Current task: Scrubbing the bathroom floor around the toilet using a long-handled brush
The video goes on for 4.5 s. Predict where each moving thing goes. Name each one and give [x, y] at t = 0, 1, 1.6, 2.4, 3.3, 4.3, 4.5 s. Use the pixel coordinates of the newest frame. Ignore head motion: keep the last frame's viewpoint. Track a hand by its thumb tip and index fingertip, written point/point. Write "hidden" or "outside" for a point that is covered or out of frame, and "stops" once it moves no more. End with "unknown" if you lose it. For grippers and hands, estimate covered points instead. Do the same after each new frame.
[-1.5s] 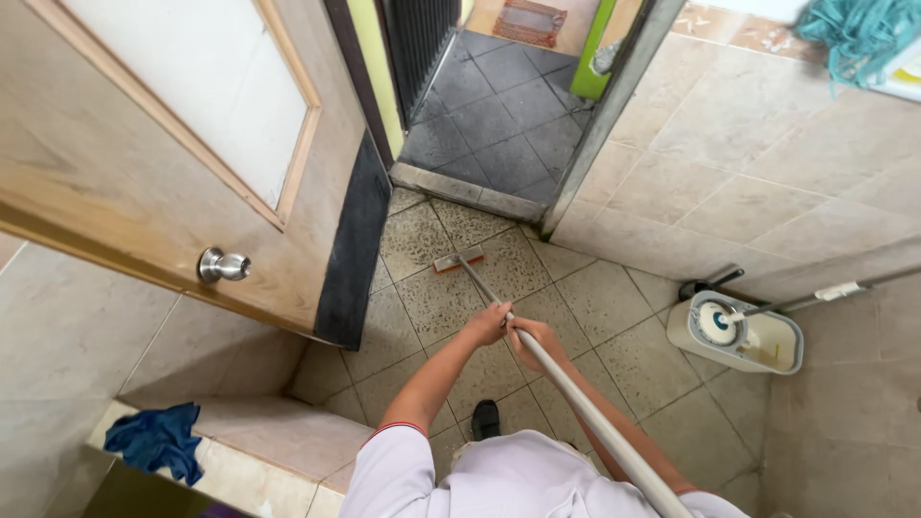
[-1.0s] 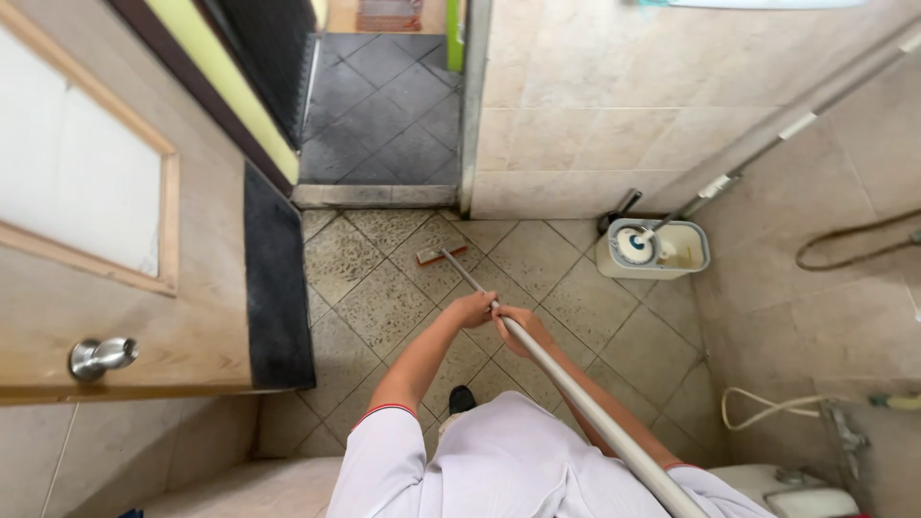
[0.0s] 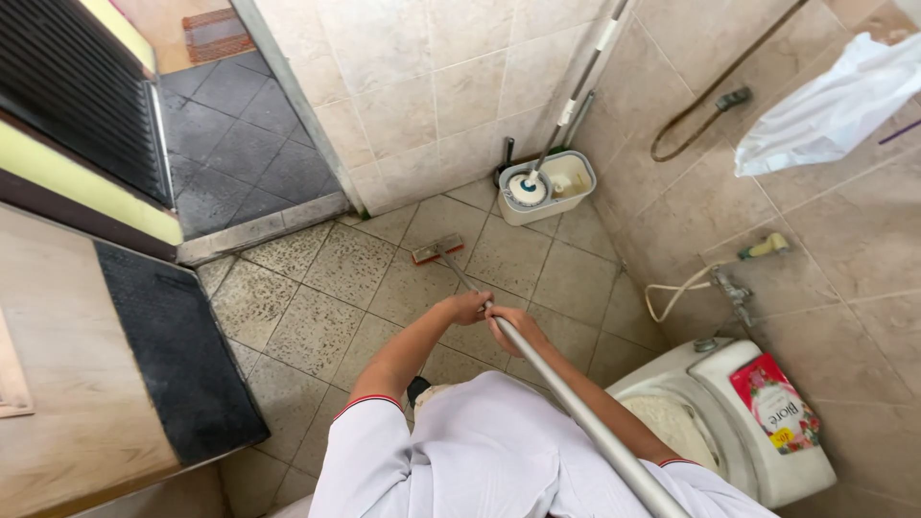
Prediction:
long-handled floor scrub brush: [537, 360] [590, 401] [565, 385] [555, 398] [533, 447] [553, 417] [557, 408]
left hand: [492, 318]/[493, 302] [570, 338]/[578, 331] [566, 329]/[577, 325] [578, 345]/[592, 349] [567, 404]/[581, 410] [590, 375]/[603, 385] [596, 363]/[608, 372]
right hand: [490, 320]/[484, 322] [580, 336]/[574, 340] [574, 325]/[568, 328] [587, 341]/[582, 338] [580, 403]/[577, 401] [591, 370]/[593, 365] [595, 358]/[597, 352]

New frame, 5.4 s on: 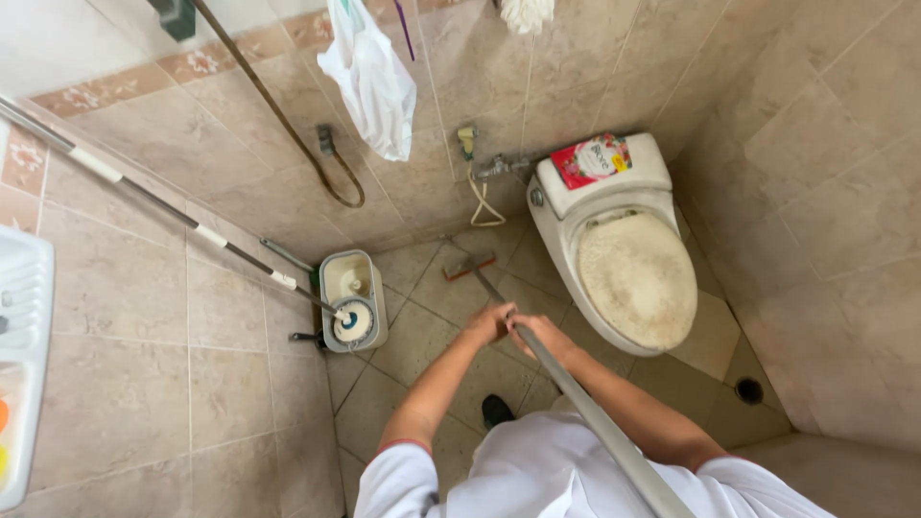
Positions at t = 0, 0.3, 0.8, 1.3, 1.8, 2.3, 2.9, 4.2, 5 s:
long-handled floor scrub brush: [553, 367] [565, 356] [585, 328] [578, 322] [552, 344] [535, 366] [519, 388] [459, 416] [456, 432]
left hand: [514, 322]/[517, 317] [513, 321]/[517, 309] [516, 307]/[515, 299] [507, 331]/[503, 321] [479, 365]/[471, 354] [461, 405]/[452, 394] [449, 431]/[440, 421] [446, 489]/[436, 491] [456, 501]/[447, 507]
right hand: [509, 333]/[507, 334] [513, 322]/[512, 324] [523, 320]/[523, 323] [515, 337]/[514, 338] [486, 379]/[482, 381] [469, 417]/[466, 420] [456, 451]/[456, 455] [453, 511]/[455, 512] outside

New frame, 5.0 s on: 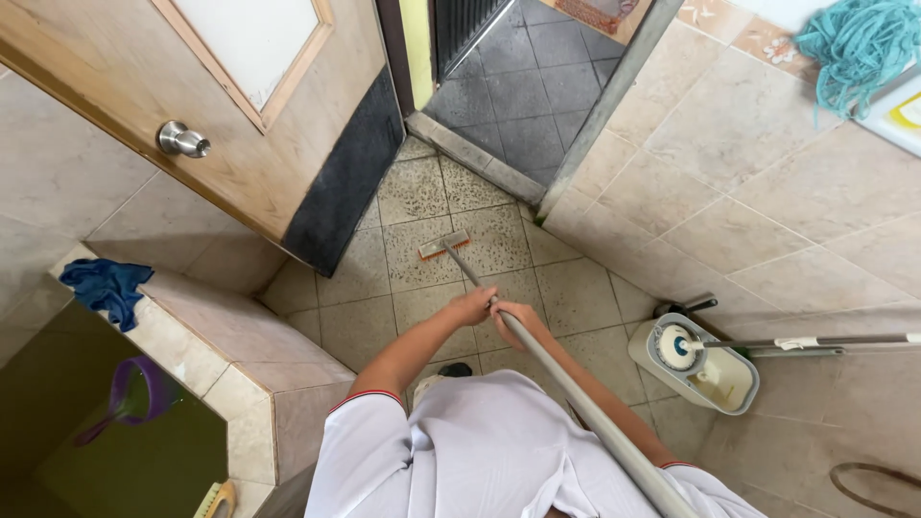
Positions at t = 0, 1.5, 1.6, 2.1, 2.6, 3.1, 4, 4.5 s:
long-handled floor scrub brush: [545, 360] [546, 351] [545, 348] [550, 350] [543, 360] [558, 373] [565, 401] [552, 398]
left hand: [495, 310]/[497, 299] [498, 303]/[499, 294] [500, 301]/[501, 292] [502, 292]/[505, 280] [500, 297]/[503, 287] [526, 302]/[532, 292] [552, 329]/[563, 319] [550, 331]/[561, 324]
right hand: [494, 312]/[489, 315] [498, 306]/[489, 310] [498, 304]/[490, 308] [501, 296]/[496, 296] [499, 300]/[495, 302] [527, 301]/[520, 303] [560, 323]/[553, 322] [555, 324]/[551, 319]

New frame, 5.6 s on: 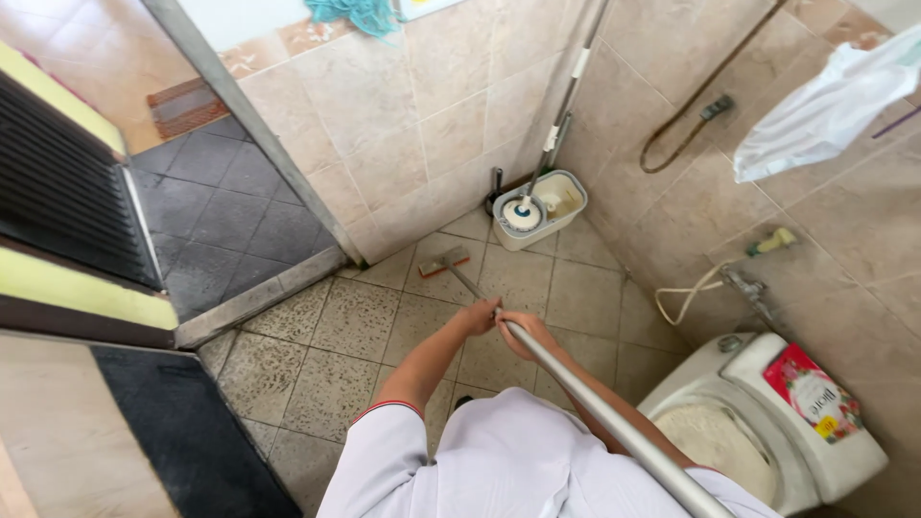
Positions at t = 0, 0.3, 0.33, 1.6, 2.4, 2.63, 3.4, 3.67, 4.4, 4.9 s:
long-handled floor scrub brush: [554, 367] [569, 370] [568, 367] [603, 411] [570, 409] [574, 402] [581, 411] [582, 410] [573, 430] [572, 459]
left hand: [503, 321]/[504, 307] [520, 324]/[522, 311] [521, 322]/[523, 309] [580, 338]/[585, 327] [567, 343]/[582, 340] [571, 336]/[582, 335] [578, 347]/[584, 345] [582, 350]/[588, 349] [584, 356]/[596, 356] [596, 373]/[606, 376]
right hand: [501, 323]/[494, 325] [523, 326]/[515, 329] [524, 324]/[516, 328] [585, 340]/[577, 339] [569, 337]/[564, 333] [573, 332]/[568, 328] [580, 338]/[574, 335] [581, 342]/[575, 340] [591, 349]/[585, 349] [605, 372]/[596, 370]

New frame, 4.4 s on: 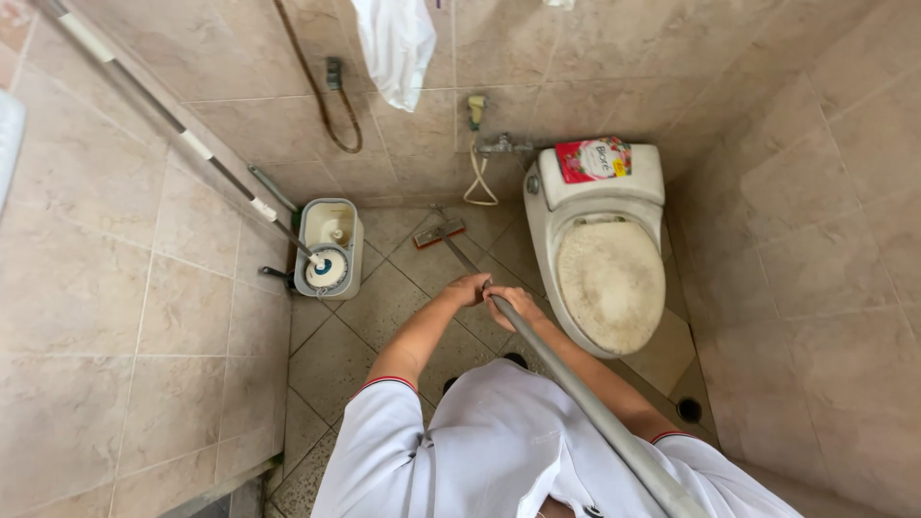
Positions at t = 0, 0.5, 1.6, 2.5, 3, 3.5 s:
long-handled floor scrub brush: [543, 350] [563, 367] [550, 358] [532, 349] [536, 346] [541, 348]
left hand: [491, 297]/[497, 285] [510, 298]/[516, 290] [507, 291]/[514, 280] [484, 298]/[486, 286] [481, 302]/[481, 288] [476, 308]/[478, 300]
right hand: [487, 300]/[484, 304] [511, 299]/[506, 306] [503, 296]/[499, 299] [479, 307]/[475, 310] [477, 308]/[479, 315] [480, 319]/[478, 323]

